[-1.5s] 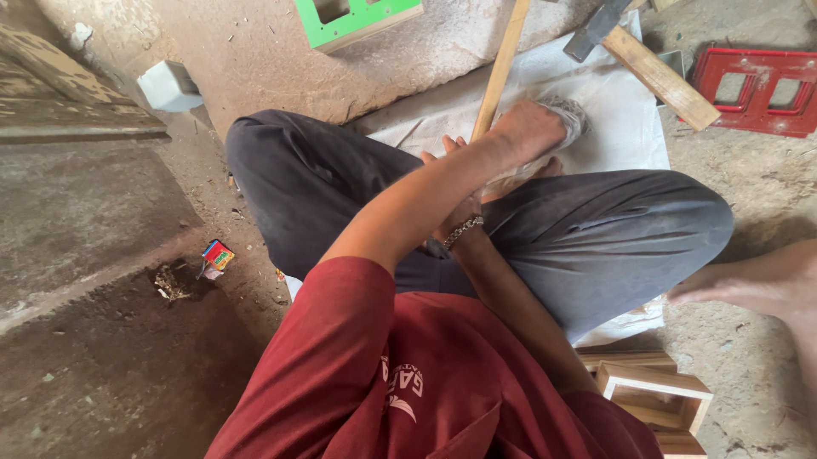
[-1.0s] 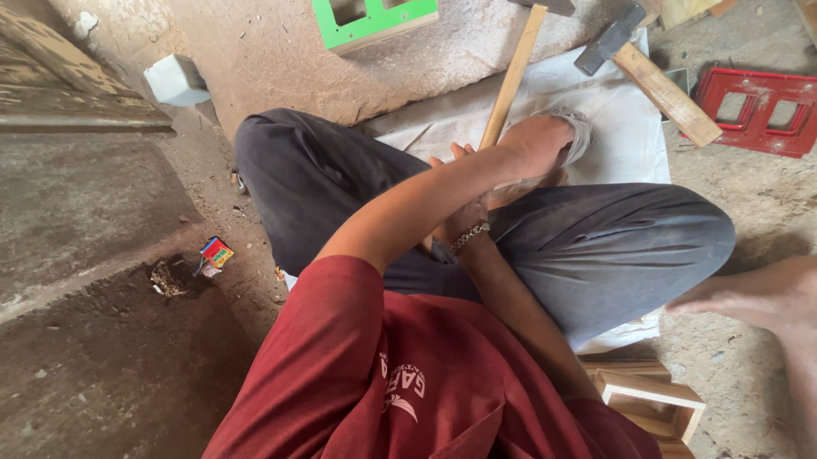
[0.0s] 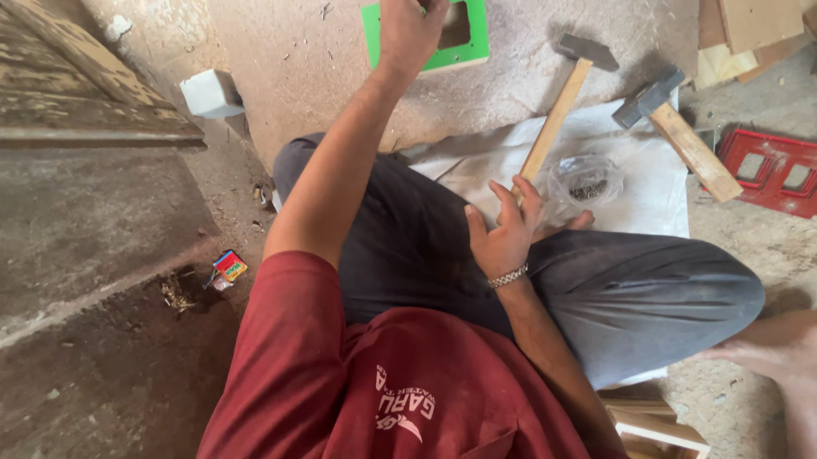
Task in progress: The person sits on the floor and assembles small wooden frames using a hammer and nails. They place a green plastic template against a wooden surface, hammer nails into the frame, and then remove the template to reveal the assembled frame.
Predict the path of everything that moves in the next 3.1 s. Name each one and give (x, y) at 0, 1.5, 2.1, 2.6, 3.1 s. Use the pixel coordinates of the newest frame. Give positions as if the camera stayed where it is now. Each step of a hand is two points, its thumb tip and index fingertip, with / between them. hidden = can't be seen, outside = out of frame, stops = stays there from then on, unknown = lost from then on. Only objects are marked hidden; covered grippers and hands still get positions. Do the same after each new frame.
long-handled wooden hammer: (559, 112) (478, 77) (455, 61) (452, 54) (502, 86)
wooden frame with green template face: (425, 28) (418, 45) stops
left hand: outside/(431, 1) (438, 9)/(422, 18) (434, 10)/(421, 18) stops
right hand: (469, 207)/(493, 182) (477, 156)/(495, 111) (471, 141)/(483, 93) (480, 142)/(494, 95) (509, 141)/(533, 111)

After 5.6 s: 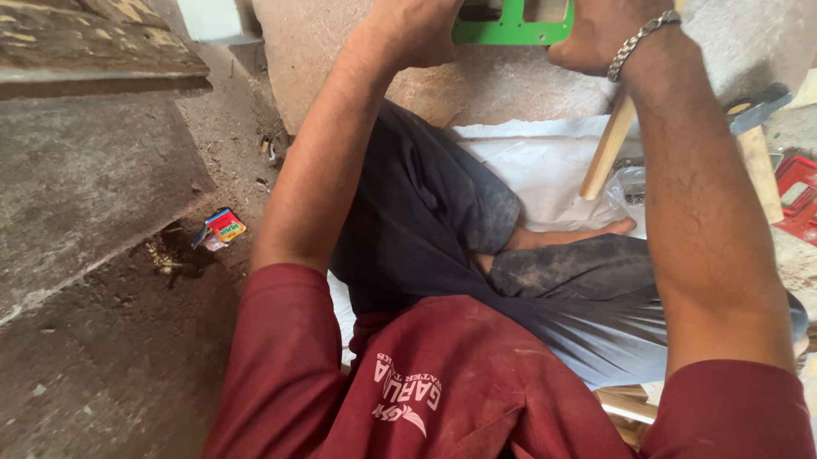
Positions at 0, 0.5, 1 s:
right hand: (562, 46)/(576, 19) (544, 57)/(587, 7) (523, 45)/outside

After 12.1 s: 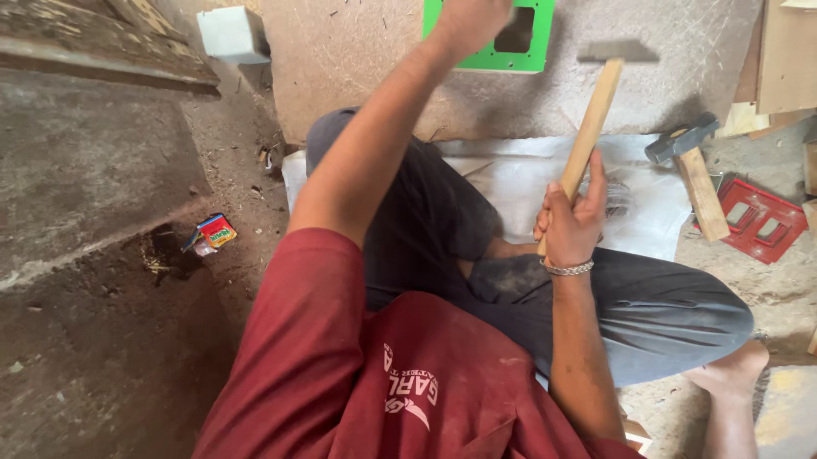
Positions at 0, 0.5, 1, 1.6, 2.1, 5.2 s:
long-handled wooden hammer: (588, 134) (590, 143) (596, 158) (594, 145) (601, 149) (494, 50)
wooden frame with green template face: hidden (501, 30) (539, 64) (539, 64) (539, 64) hidden
right hand: (557, 183)/(601, 148) (560, 183)/(585, 155) (575, 178)/(605, 153) (562, 170)/(578, 153) (560, 190)/(578, 165) (488, 116)/(508, 63)

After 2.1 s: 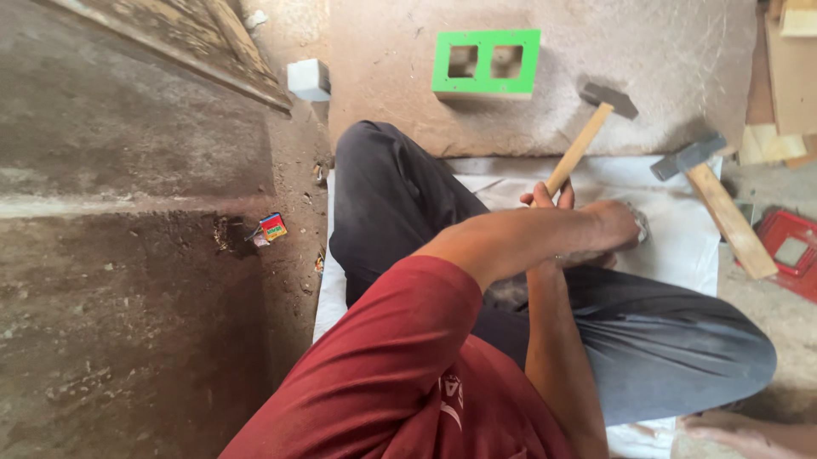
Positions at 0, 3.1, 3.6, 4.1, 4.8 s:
long-handled wooden hammer: (573, 153) (458, 70) (457, 71) (489, 1) (468, 61)
wooden frame with green template face: (485, 64) hidden hidden (449, 59) (448, 58)
right hand: (537, 188)/(559, 172) (457, 117)/(467, 76) (462, 122)/(471, 80) (472, 80)/(479, 32) (459, 101)/(482, 71)

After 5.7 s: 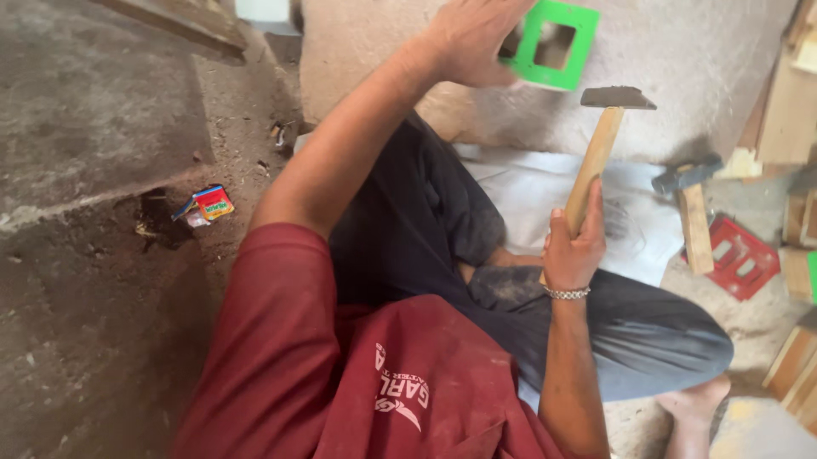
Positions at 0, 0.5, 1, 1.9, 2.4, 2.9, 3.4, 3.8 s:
long-handled wooden hammer: (591, 172) (595, 192) (597, 185) (629, 133) (592, 190) (619, 163) (593, 179) (596, 181)
wooden frame with green template face: (531, 41) (576, 48) (565, 57) (550, 70) (614, 97) stops
left hand: (511, 63)/(520, 13) (533, 116)/(538, 30) unknown
right hand: (559, 212)/(601, 179) (564, 216)/(603, 193) (566, 211)/(604, 188) (584, 203)/(632, 168) (571, 212)/(599, 190) (577, 202)/(605, 183) (566, 204)/(596, 181) (566, 208)/(595, 183)

